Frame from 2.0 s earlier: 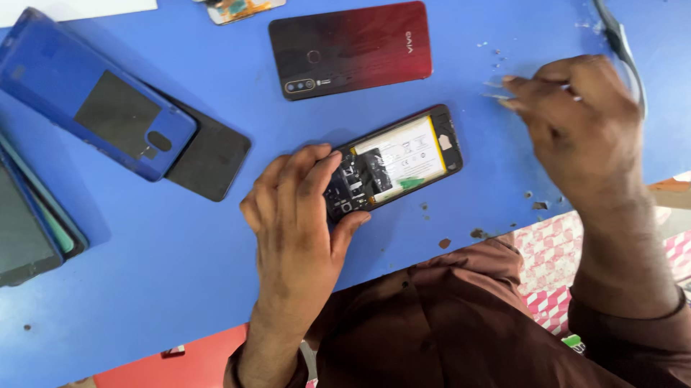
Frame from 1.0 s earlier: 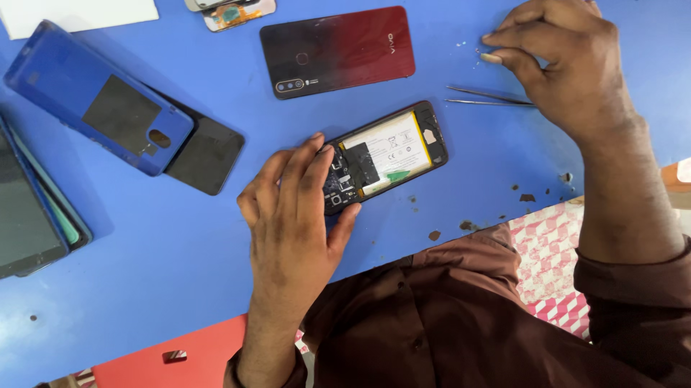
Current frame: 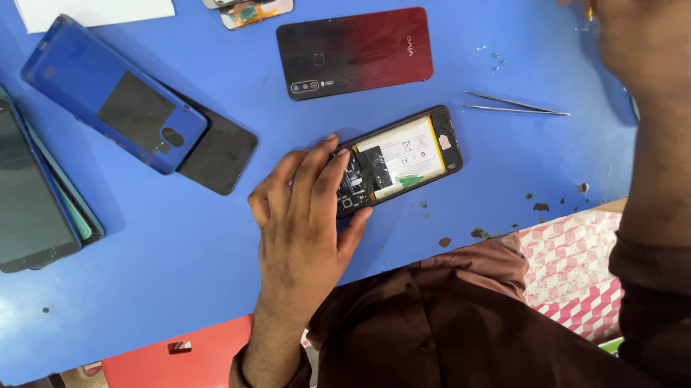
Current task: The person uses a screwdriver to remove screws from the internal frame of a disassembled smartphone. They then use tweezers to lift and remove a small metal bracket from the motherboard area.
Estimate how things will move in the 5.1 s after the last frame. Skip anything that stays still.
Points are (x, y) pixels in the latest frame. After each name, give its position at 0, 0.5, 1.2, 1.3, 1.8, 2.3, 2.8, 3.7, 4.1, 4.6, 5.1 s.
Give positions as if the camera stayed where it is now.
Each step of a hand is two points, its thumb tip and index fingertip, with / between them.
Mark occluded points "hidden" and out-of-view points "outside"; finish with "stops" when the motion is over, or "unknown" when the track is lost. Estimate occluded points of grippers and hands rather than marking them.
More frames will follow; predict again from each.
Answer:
orange precision screwdriver: (589, 11) (590, 22) (592, 41) (592, 40) (588, 42) (592, 44) (550, 121) (479, 137) (477, 120) (493, 111) (485, 114)
left hand: (371, 212)/(341, 154) (368, 212)/(342, 155) (371, 210)/(345, 156) (371, 210)/(345, 156) (372, 212)/(345, 157) (372, 213)/(344, 157) (370, 211)/(340, 156) (364, 210)/(315, 159) (375, 214)/(334, 160) stops
right hand: (571, 24)/(577, 19) (688, 46)/(638, 48) (557, 43)/(550, 46) (558, 43)/(550, 47) (553, 43)/(551, 47) (561, 44)/(554, 49) (523, 126)/(516, 112) (481, 143)/(478, 126) (454, 129)/(461, 117) (466, 114)/(468, 107) (454, 118)/(461, 110)

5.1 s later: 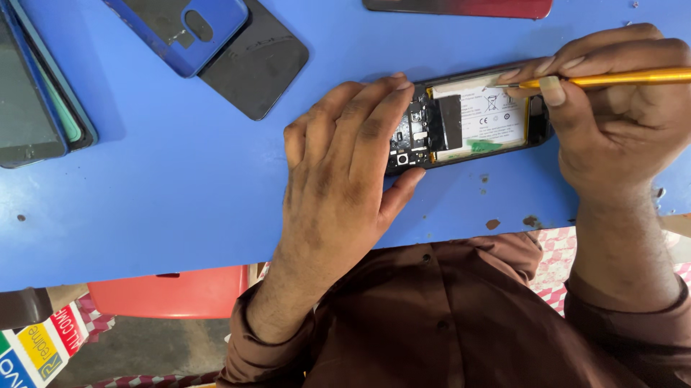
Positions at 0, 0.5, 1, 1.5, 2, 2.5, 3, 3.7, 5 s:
orange precision screwdriver: (605, 80) (601, 81) (596, 86) (599, 94) (600, 117) (593, 144) (593, 153) (568, 183) (552, 174)
left hand: (421, 174)/(398, 97) (419, 175)/(399, 93) (421, 175)/(398, 94) (425, 174)/(397, 96) (434, 163)/(427, 124) (464, 161)/(449, 132) (461, 158)/(453, 152) (441, 157)/(438, 147) (436, 150)/(434, 136)
right hand: (557, 77)/(571, 68) (549, 83)/(572, 72) (543, 87)/(568, 65) (543, 94)/(572, 74) (576, 118)/(575, 101) (572, 143)/(564, 127) (553, 147)/(554, 126) (493, 164)/(527, 153) (483, 159)/(515, 145)

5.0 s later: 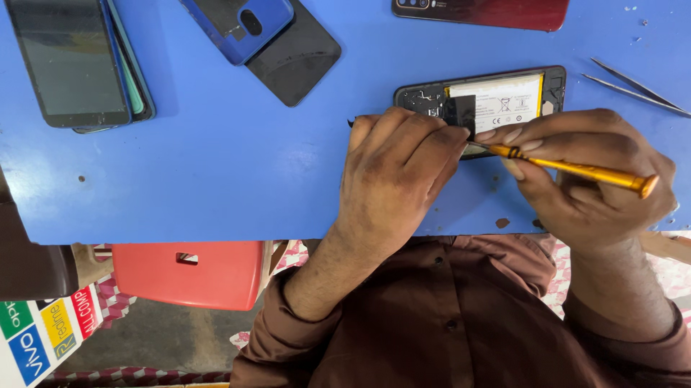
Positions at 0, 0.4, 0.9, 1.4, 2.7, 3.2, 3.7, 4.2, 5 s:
orange precision screwdriver: (567, 167) (582, 144) (554, 128) (532, 111) (522, 125) (520, 125) (514, 125) (511, 129) (504, 96)
left hand: (462, 146)/(462, 133) (454, 159)/(439, 118) (413, 185)/(384, 120) (418, 184)/(395, 98) (422, 179)/(400, 100) (423, 178)/(399, 100) (421, 179)/(400, 100) (420, 178)/(400, 100) (418, 162)/(387, 105)
right hand: (505, 154)/(534, 141) (537, 139)/(561, 117) (523, 124)/(520, 121) (494, 116)/(535, 66) (485, 121)/(518, 87) (482, 121)/(513, 86) (480, 122)/(511, 89) (473, 140)/(488, 116) (432, 128)/(461, 104)

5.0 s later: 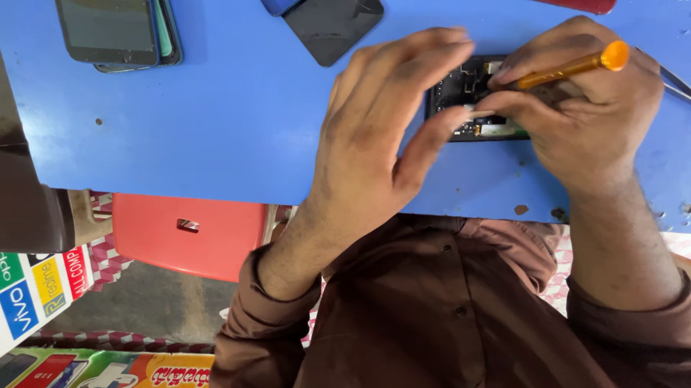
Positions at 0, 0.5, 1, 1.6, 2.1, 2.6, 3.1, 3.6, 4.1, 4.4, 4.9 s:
orange precision screwdriver: (559, 72) (553, 28) (547, 74) (571, 83) (575, 74) (588, 76) (571, 77) (563, 92) (553, 87) (554, 88) (553, 64)
left hand: (470, 126)/(458, 55) (550, 49)/outside (518, 75)/(533, 17) (529, 66)/(515, 30) (464, 132)/(490, 49) (460, 133)/(490, 53) (451, 137)/(487, 51) (451, 137)/(484, 50) (450, 137)/(485, 49) (451, 138)/(485, 47) (447, 134)/(484, 46)
right hand: (476, 102)/(511, 79) (478, 80)/(520, 69) (494, 93)/(518, 74) (509, 92)/(529, 72) (523, 79)/(529, 50) (529, 81)/(546, 66) (537, 84)/(589, 37) (526, 90)/(561, 73) (500, 97)/(512, 71) (504, 80)/(534, 52) (525, 68)/(606, 5)

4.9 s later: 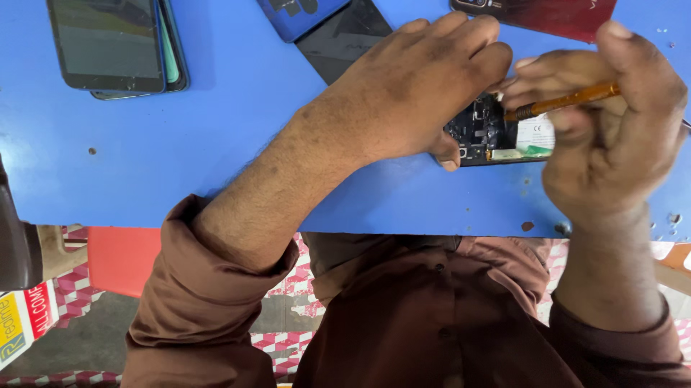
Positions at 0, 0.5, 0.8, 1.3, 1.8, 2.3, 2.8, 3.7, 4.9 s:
orange precision screwdriver: (567, 100) (557, 112) (568, 112) (561, 110) (559, 109) (570, 112) outside outside outside
left hand: (452, 159)/(490, 75) (455, 159)/(487, 79) (456, 158)/(489, 76) (459, 164)/(505, 66) (460, 162)/(495, 73) (453, 154)/(481, 82) (465, 166)/(514, 76) (464, 169)/(511, 79) (455, 167)/(499, 78)
right hand: (535, 101)/(624, 48) (546, 102)/(568, 75) (529, 117)/(588, 80) (556, 95)/(578, 70) (558, 94)/(580, 82) (537, 122)/(610, 78) outside outside outside

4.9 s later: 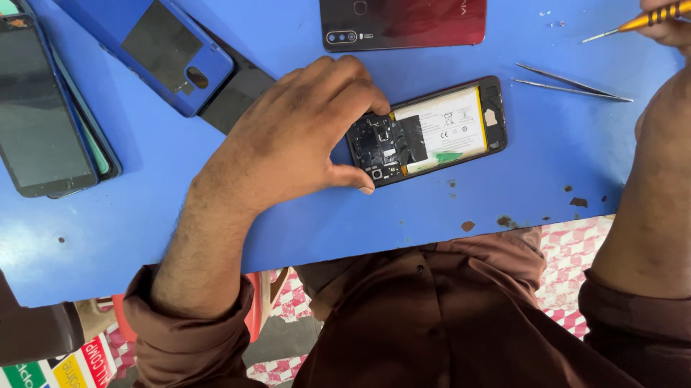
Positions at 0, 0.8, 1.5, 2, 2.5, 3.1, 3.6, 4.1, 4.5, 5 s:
orange precision screwdriver: (652, 17) (613, 2) (612, 11) (612, 14) (611, 14) (616, 17) (617, 17) (616, 20) (624, 22) (615, 29)
right hand: outside/(649, 31) outside (675, 8)/outside (672, 10)/(639, 5) (671, 14)/(637, 11) (680, 23)/(636, 17) (683, 20)/(641, 16) (675, 23)/(630, 21) (677, 34)/(629, 26) (669, 32)/(628, 30)

